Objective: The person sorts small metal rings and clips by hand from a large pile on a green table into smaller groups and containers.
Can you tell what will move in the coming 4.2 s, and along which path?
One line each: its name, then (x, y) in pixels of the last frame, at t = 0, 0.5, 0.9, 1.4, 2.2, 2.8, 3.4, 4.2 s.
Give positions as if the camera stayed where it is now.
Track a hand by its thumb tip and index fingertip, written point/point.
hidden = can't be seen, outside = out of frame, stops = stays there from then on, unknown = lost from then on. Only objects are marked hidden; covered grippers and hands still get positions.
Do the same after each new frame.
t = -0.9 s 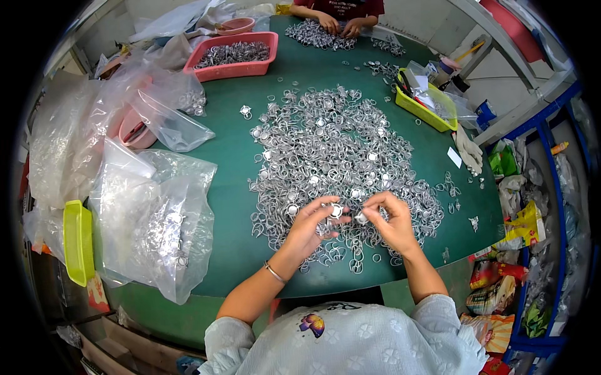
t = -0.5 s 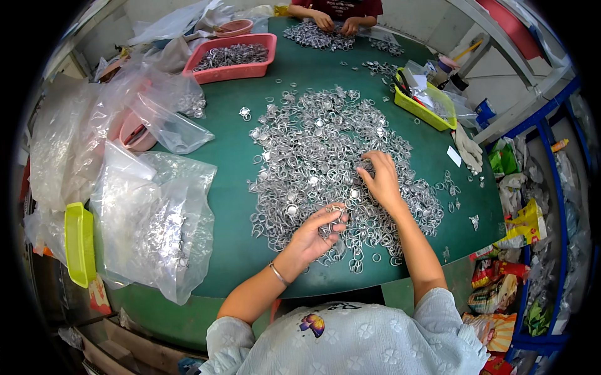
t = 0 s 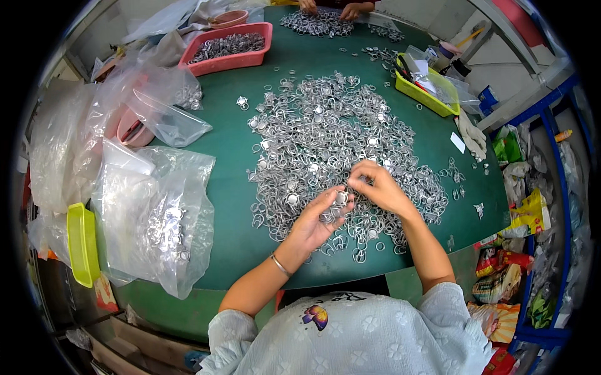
bunch of silver metal clips: (337, 203) (339, 204) (270, 223) (170, 239) (183, 240) stops
silver metal clip with rings: (292, 200) (292, 200) (292, 200) (292, 200) (292, 200) (275, 201) (278, 186) (277, 185)
left hand: (330, 193)/(341, 187) (330, 192)/(346, 189) (255, 214)/(264, 202) (179, 247)/(166, 235) (270, 236)/(266, 221) (290, 200)/(283, 192) (290, 183)/(288, 177) (292, 186)/(287, 182)
right hand: (352, 179)/(354, 177) (360, 186)/(357, 189) (378, 233)/(380, 220) (384, 221)/(384, 220) (321, 200)/(323, 191) (330, 172)/(321, 160) (326, 155)/(325, 156) (329, 160)/(334, 160)

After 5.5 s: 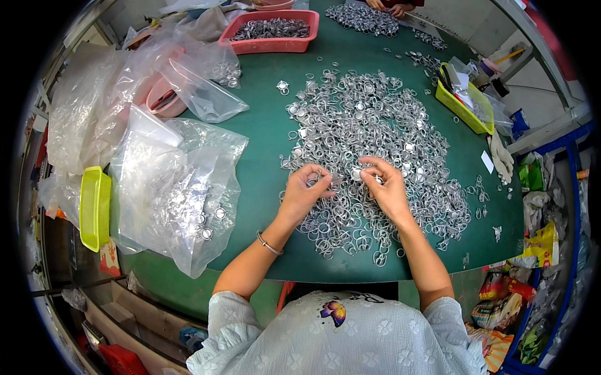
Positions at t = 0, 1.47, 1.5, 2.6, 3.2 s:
silver metal clip with rings: (358, 173) (341, 178) (341, 178) (341, 175) (326, 183)
left hand: (331, 177)/(330, 174) (334, 179)/(334, 175) (334, 179)/(334, 175) (336, 179)/(336, 173) (322, 168)/(327, 174)
right hand: (362, 173)/(362, 165) (344, 185)/(342, 178) (344, 185)/(342, 179) (348, 179)/(344, 172) (367, 162)/(369, 159)

